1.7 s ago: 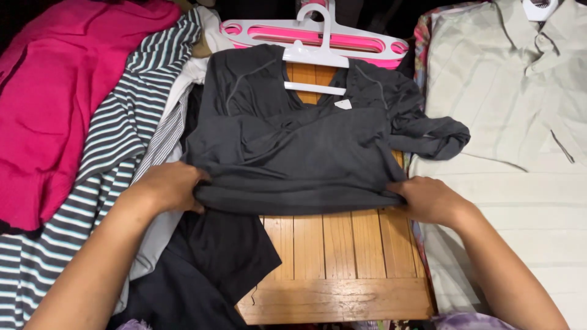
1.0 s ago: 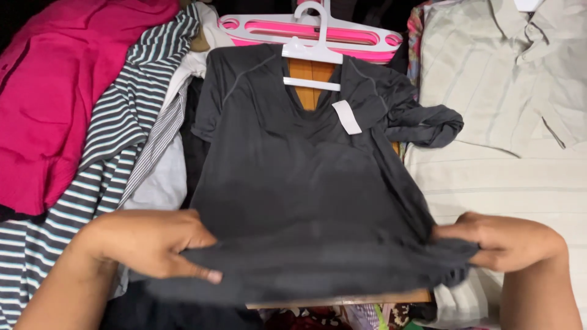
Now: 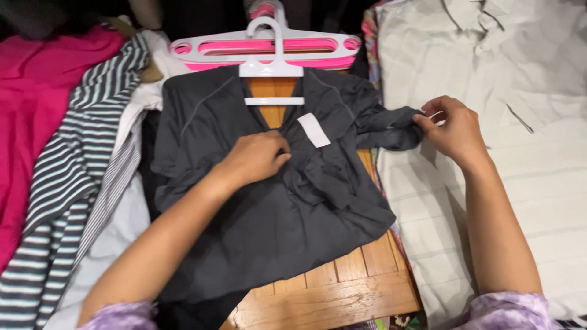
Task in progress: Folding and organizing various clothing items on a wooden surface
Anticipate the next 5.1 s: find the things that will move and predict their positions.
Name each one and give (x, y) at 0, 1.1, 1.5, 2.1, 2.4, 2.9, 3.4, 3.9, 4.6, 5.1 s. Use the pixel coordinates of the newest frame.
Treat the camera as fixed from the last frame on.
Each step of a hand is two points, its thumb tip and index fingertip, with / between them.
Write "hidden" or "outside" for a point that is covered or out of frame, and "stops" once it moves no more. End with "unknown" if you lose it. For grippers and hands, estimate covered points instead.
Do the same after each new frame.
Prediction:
dark gray long-sleeve shirt: (275, 183) (257, 172) (256, 173) (252, 163) (243, 166) (255, 161) (250, 163) (265, 160) (244, 160) (235, 158)
left hand: (289, 157)/(285, 154) (373, 112)/(381, 98) (400, 119)/(406, 102) (376, 88)/(376, 76) (378, 138)/(389, 115) (378, 131)/(391, 127) (389, 122)/(392, 113) (383, 157)/(368, 165) (355, 117)/(350, 111) (354, 91)/(363, 74)
right hand: (416, 120)/(425, 111) outside (542, 167)/(545, 162) (570, 160)/(574, 153) (529, 156)/(528, 145) (573, 213)/(563, 200) (575, 165)/(566, 155) outside/(579, 232) outside outside

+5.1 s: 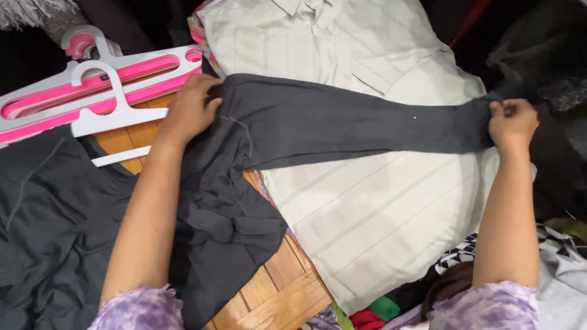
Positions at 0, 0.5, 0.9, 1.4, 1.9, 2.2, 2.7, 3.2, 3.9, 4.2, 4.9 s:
dark gray long-sleeve shirt: (115, 215) (157, 214) (165, 217) (145, 217) (152, 230) (158, 228) (156, 225) (172, 215) (161, 197) (235, 152) (357, 84)
white plastic hanger: (119, 116) (95, 109) (112, 115) (112, 115) (112, 115) (112, 115) (112, 115) (112, 115) (74, 70) (137, 12) outside
left hand: (218, 102)/(221, 82) (177, 96)/(170, 91) (210, 93)/(210, 79) (265, 137)/(253, 106) (173, 89)/(214, 92) (72, 138)/(72, 130) (54, 160)/(18, 143) (63, 151)/(41, 149) (16, 141)/outside (65, 89)/(50, 87) (251, 2)/(236, 0)
right hand: (494, 102)/(502, 104) (519, 100)/(526, 105) (393, 65)/(405, 53) (363, 117)/(391, 104) (236, 96)/(243, 69) (171, 163)/(159, 138) (208, 237)/(232, 180) (242, 195)/(245, 176) (261, 179)/(251, 143) (359, 148)/(358, 111) (493, 52)/(499, 37)

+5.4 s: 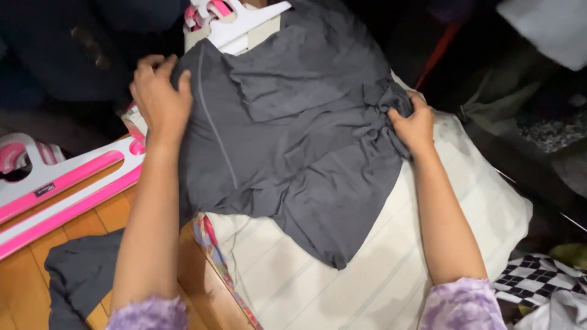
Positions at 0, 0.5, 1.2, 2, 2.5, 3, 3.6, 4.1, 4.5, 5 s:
dark gray long-sleeve shirt: (298, 133) (292, 138) (305, 154) (313, 169) (312, 164) (329, 187) (336, 176) (333, 168) (308, 215) (288, 274)
white plastic hanger: (246, 20) (235, 42) stops
left hand: (187, 75)/(175, 59) (287, 193)/(277, 166) (370, 310)/(394, 288) outside outside (275, 233)/(285, 216) (171, 236)/(162, 213) (25, 320)/(12, 302) outside outside
right hand: (391, 108)/(401, 91) (335, 131)/(339, 135) (442, 128)/(446, 127) outside (493, 216)/(496, 218) (382, 249)/(386, 240) (293, 284)/(295, 277) (173, 244)/(167, 233) (96, 275)/(58, 271) outside

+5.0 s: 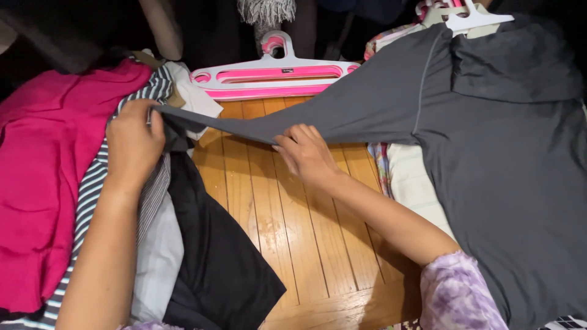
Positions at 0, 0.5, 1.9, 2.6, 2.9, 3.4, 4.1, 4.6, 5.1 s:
dark gray long-sleeve shirt: (504, 156) (523, 144) (499, 146) (488, 154) (481, 155) (511, 143) (512, 143) (509, 133) (445, 115)
left hand: (153, 115)/(155, 104) (292, 129)/(306, 122) (355, 88)/(354, 89) (402, 73)/(395, 68) (427, 87)/(431, 71) (431, 72)/(430, 63) (406, 50)/(387, 39) (392, 37)/(381, 32) (397, 92)/(401, 70)
right hand: (279, 145)/(276, 139) (280, 142)/(288, 89) (546, 123)/(551, 114) outside outside (577, 120)/(568, 130) (474, 101)/(486, 91) (440, 87)/(456, 73) (446, 88)/(455, 79)

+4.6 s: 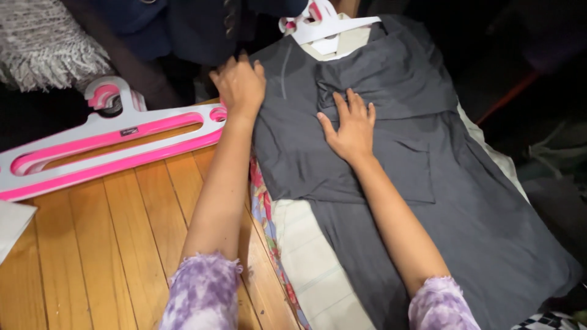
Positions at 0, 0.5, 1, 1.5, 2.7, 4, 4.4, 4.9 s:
dark gray long-sleeve shirt: (394, 165) (374, 147) stops
pink cardigan with black trim: hidden outside outside outside outside outside (66, 316) (161, 292)
left hand: (257, 63)/(245, 58) (273, 132)/(271, 106) (143, 196)/(134, 167) outside outside outside outside (140, 315)/(148, 304)
right hand: (321, 116)/(335, 95) (330, 113)/(337, 100) (249, 203)/(260, 175) outside outside (131, 239)/(117, 241) (201, 235)/(180, 237) (220, 195)/(219, 186)

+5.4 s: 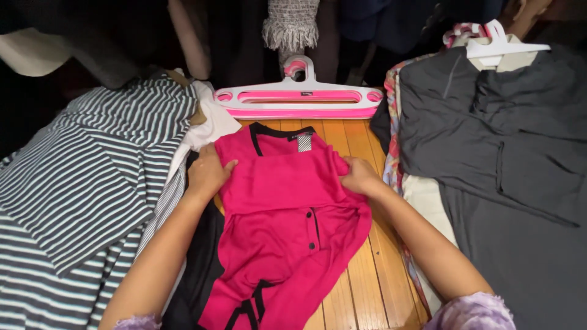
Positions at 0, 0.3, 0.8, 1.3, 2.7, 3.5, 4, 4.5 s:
pink cardigan with black trim: (286, 211) (292, 209) (284, 206) (285, 208) (287, 212) (284, 214) (282, 211) (287, 189)
left hand: (233, 163)/(213, 147) (236, 157)/(234, 149) (286, 180)/(276, 157) (273, 156)/(277, 153) (200, 150)/(185, 145) (244, 158)/(227, 131) (218, 121)/(215, 118) (260, 152)/(260, 136)
right hand: (331, 179)/(336, 168) (342, 162)/(346, 143) (336, 170)/(338, 162) (342, 181)/(337, 171) (434, 136)/(430, 134) (380, 156)/(393, 147) (363, 146)/(371, 138) (340, 148)/(340, 129)

